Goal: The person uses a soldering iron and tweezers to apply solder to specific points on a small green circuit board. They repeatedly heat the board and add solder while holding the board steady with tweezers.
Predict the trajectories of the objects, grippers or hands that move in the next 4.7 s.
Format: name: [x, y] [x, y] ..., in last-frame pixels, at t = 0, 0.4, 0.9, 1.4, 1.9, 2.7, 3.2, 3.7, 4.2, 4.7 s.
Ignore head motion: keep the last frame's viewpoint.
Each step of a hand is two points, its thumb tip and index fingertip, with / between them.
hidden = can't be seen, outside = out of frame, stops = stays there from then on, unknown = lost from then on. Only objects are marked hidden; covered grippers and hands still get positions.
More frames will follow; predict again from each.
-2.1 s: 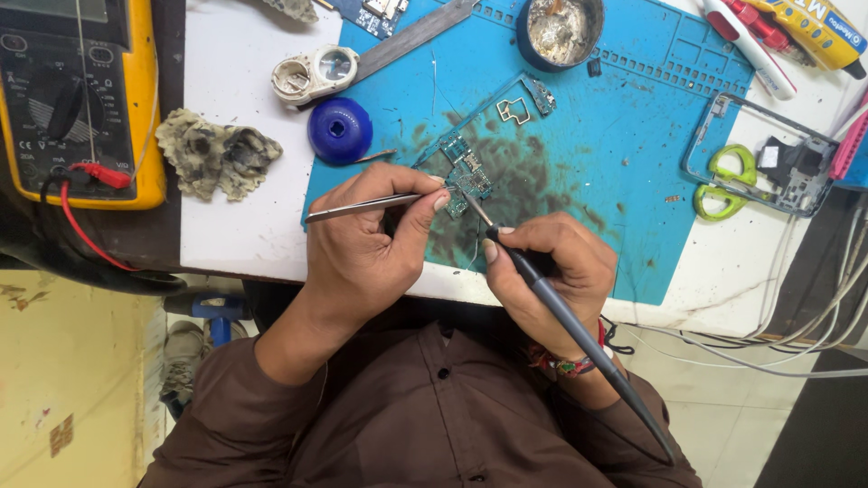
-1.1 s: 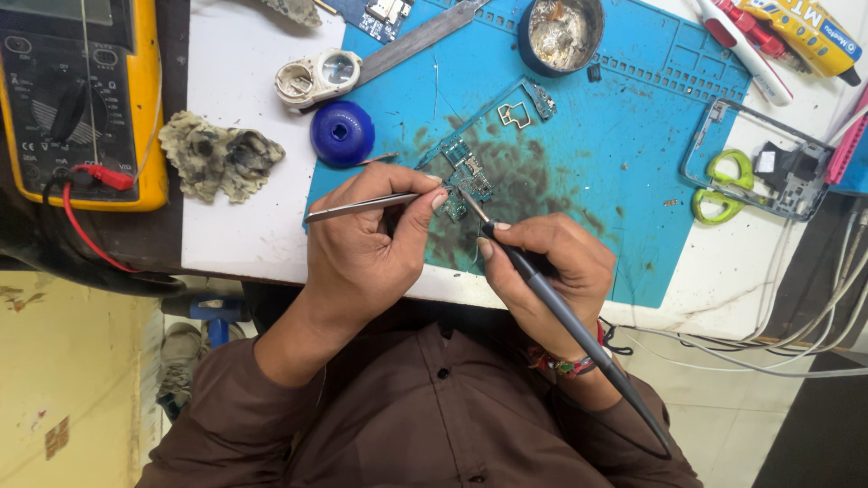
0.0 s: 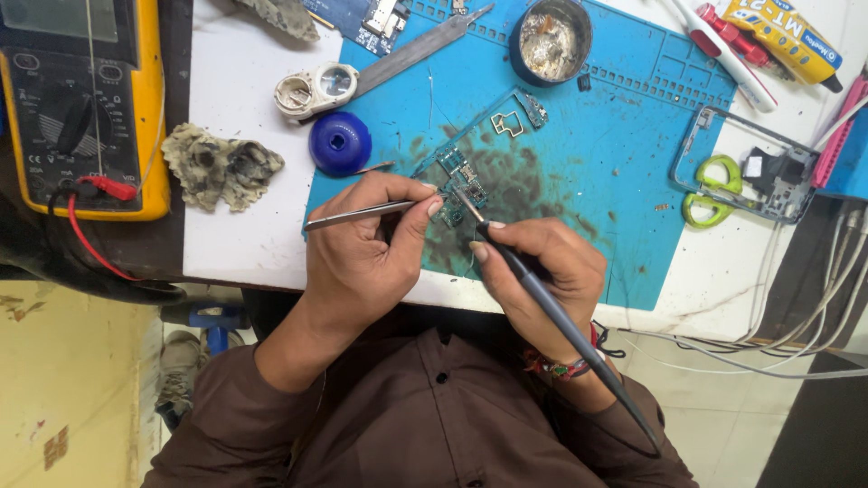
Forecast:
soldering iron: [548, 304] [560, 314] [559, 315] [554, 312] [559, 314] [560, 316] [581, 313] [570, 312] stops
right hand: [482, 247]/[497, 230] [499, 248]/[516, 246] [495, 249]/[510, 244] [492, 248]/[504, 242] [496, 249]/[510, 244] [498, 249]/[513, 246] [516, 250]/[532, 238] [509, 247]/[526, 241] [513, 247]/[529, 241] [514, 239]/[533, 234]

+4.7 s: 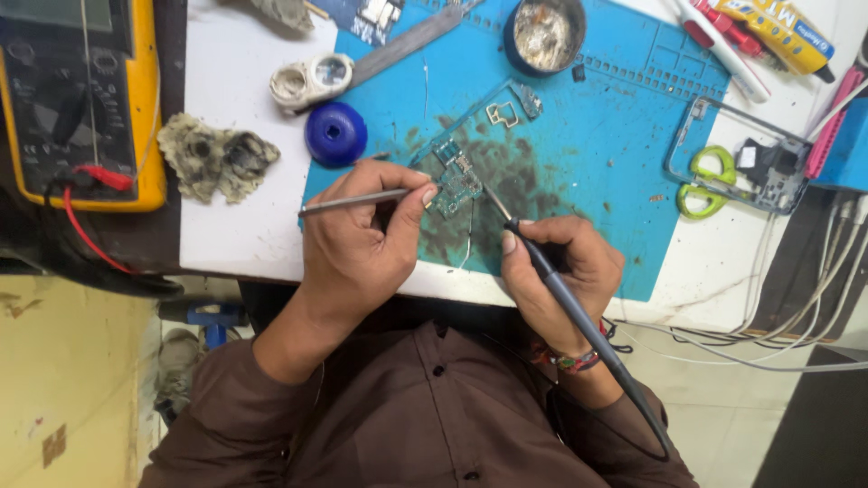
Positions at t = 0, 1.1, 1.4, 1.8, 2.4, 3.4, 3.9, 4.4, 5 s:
soldering iron: [567, 302] [522, 274] [489, 274] [557, 278] [510, 245] [553, 301] stops
metal tweezers: [368, 199] [343, 203] [334, 208] [377, 217] [365, 209] [359, 196] stops
left hand: [430, 189]/[417, 186] [414, 190]/[403, 184] [406, 193]/[391, 181] [439, 208]/[425, 199] [427, 201]/[414, 186] [423, 186]/[409, 189] stops
right hand: [512, 235]/[530, 231] [487, 226]/[507, 182] [449, 220]/[476, 176] [515, 223]/[555, 167] [469, 210]/[507, 150] [485, 249]/[498, 239] [486, 247]/[501, 237] [487, 243]/[501, 234] [488, 239]/[503, 231]

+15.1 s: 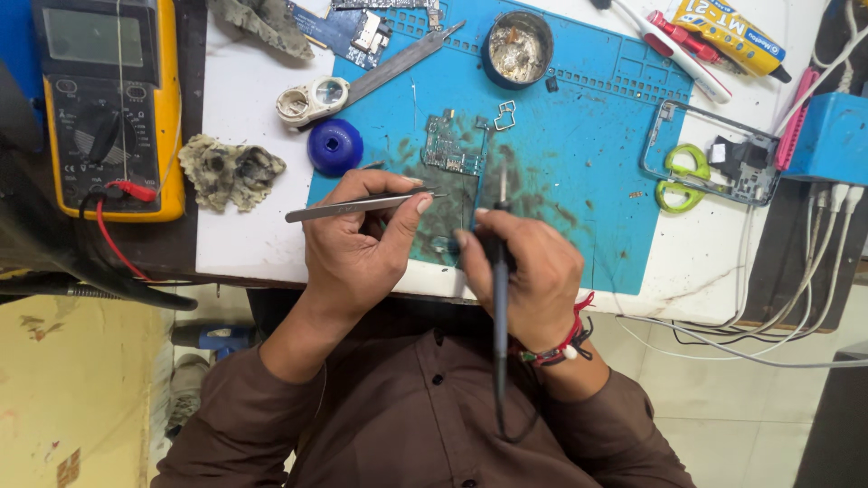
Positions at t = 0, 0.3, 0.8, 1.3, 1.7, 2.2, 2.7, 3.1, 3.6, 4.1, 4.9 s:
soldering iron: [500, 291] [548, 280] [548, 272] [548, 271] [546, 268] stops
metal tweezers: [364, 205] [359, 190] [378, 184] stops
left hand: [422, 197]/[407, 191] [424, 185]/[414, 173] [432, 171]/[423, 169] stops
right hand: [463, 237]/[483, 217] [514, 228]/[532, 205] [484, 218]/[500, 212] [482, 218]/[496, 213] [482, 215]/[497, 208] [485, 213]/[500, 204] [483, 210]/[499, 202] stops

